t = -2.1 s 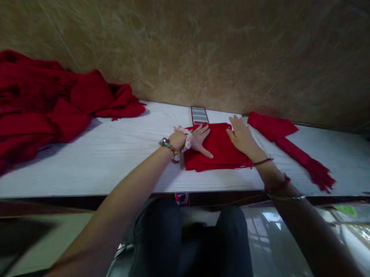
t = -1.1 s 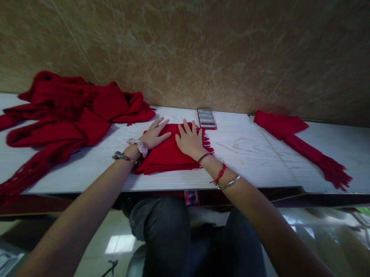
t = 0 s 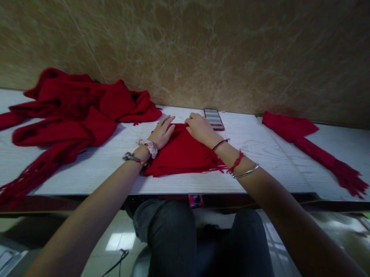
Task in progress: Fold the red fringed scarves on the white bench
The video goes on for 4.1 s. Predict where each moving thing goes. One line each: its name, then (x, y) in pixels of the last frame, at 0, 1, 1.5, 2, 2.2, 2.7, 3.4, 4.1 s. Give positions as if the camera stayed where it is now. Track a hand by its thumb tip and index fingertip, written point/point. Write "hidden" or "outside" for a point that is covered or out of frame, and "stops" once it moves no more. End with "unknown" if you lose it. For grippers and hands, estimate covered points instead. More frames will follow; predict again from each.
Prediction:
red fringed scarf: (182, 152) (184, 148) (200, 148) (185, 150) (190, 152) (187, 151) (175, 147) (173, 145)
left hand: (174, 126)/(175, 118) (170, 121)/(173, 115) (192, 152)/(189, 132) (157, 148)/(155, 136) (194, 140)/(193, 128) (189, 137)/(188, 128) (211, 144)/(208, 135) (211, 143)/(208, 135)
right hand: (188, 125)/(186, 125) (199, 117)/(197, 119) (252, 126)/(256, 130) (239, 133)/(237, 130) (232, 141)/(230, 131) (232, 145)/(233, 134) (245, 138)/(244, 132) (245, 136)/(241, 136)

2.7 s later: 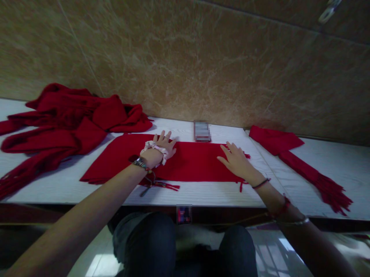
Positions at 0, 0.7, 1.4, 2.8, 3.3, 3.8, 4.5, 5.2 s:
red fringed scarf: (173, 162) (163, 158) stops
left hand: (176, 149)/(176, 139) (197, 155)/(196, 147) (197, 155)/(196, 147) (195, 152)/(196, 145) (197, 153)/(200, 145) (206, 169)/(211, 158) (211, 181)/(216, 167) (210, 178)/(215, 166)
right hand: (217, 158)/(219, 147) (232, 150)/(232, 144) (231, 149)/(228, 148) (235, 147)/(230, 145) (243, 158)/(237, 154) (242, 168)/(235, 165) (242, 171)/(236, 170) (250, 167)/(247, 167)

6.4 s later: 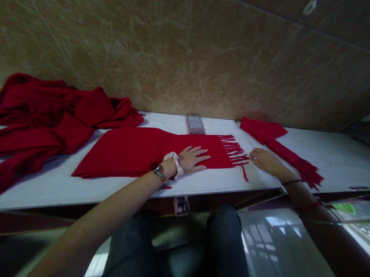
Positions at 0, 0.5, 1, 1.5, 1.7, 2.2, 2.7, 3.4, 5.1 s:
red fringed scarf: (157, 152) (157, 151) (158, 151) (161, 150) (160, 151) (160, 151) (155, 152) (164, 153) (172, 153)
left hand: (205, 168)/(209, 158) (205, 168)/(209, 158) (199, 155)/(196, 145) unknown
right hand: (254, 159)/(249, 162) (256, 159)/(255, 164) (226, 154)/(221, 146) (213, 142)/(212, 136) (230, 140)/(230, 137) (232, 138)/(232, 138) (232, 137)/(229, 135) (203, 150)/(198, 143) (216, 153)/(211, 144)

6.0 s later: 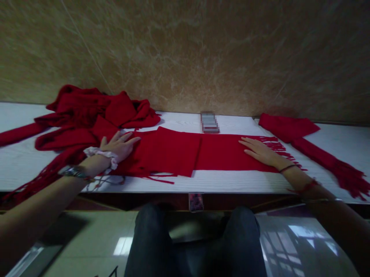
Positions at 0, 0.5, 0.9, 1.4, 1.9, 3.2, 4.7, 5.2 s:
red fringed scarf: (185, 153) (177, 154) (158, 150) (157, 150) (157, 154) (149, 155) stops
left hand: (125, 145)/(132, 138) (142, 146)/(141, 137) unknown
right hand: (244, 151)/(238, 142) (245, 151)/(238, 142) (244, 151)/(238, 142) (229, 156)/(223, 144) (228, 152)/(221, 141) (252, 141)/(252, 135) (155, 150)/(158, 138) (152, 147)/(155, 136)

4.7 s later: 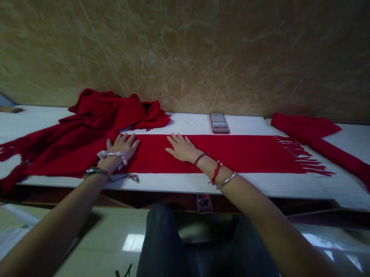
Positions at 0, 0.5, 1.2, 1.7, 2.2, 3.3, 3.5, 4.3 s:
right hand: (167, 149)/(169, 137) (164, 147)/(166, 136) (229, 145)/(226, 137) (219, 148)/(217, 139) (265, 140)/(266, 133) (258, 149)/(255, 140) (201, 154)/(201, 141) (157, 161)/(161, 146)

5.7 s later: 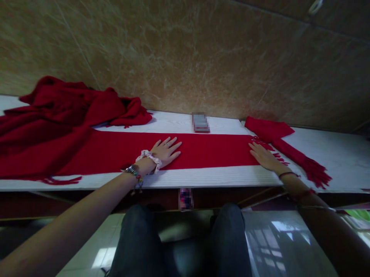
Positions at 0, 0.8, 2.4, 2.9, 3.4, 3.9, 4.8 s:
red fringed scarf: (145, 149) (145, 149) (158, 152) (153, 149) (153, 155) (151, 159) (165, 156)
right hand: (251, 152)/(247, 145) (233, 145)/(232, 139) (240, 144)/(240, 144) (249, 134)/(248, 135) (266, 160)/(262, 160) (259, 159)/(254, 157) (237, 157)/(227, 154)

